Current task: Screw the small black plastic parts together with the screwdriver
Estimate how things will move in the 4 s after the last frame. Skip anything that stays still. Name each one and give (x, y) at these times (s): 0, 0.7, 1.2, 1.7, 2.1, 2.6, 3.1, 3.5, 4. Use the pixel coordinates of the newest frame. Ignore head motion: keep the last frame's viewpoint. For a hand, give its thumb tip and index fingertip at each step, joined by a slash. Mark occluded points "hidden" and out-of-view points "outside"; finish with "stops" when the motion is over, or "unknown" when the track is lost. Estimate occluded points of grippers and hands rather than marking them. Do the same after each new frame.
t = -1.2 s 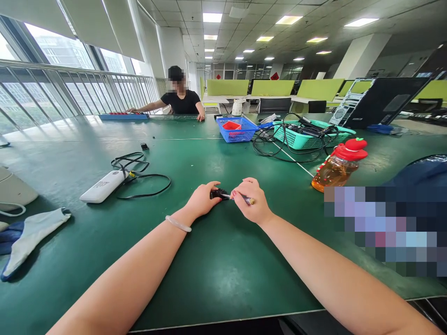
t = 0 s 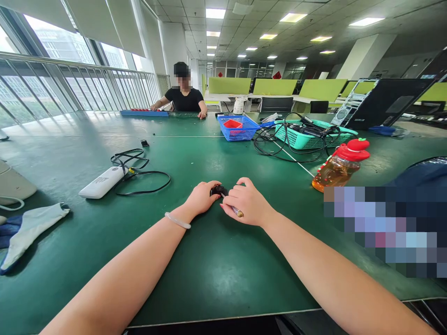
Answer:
small silver screwdriver: (233, 208) (242, 189) (246, 186) (241, 188) (247, 185) (239, 189) (241, 191) (236, 197) (238, 191)
right hand: (223, 204)/(229, 209) (238, 180)/(238, 194) (245, 173)/(243, 190) (239, 179)/(237, 192) (246, 172)/(242, 188) (234, 181)/(234, 193) (236, 183)/(239, 197) (229, 192)/(232, 206) (233, 184)/(232, 197)

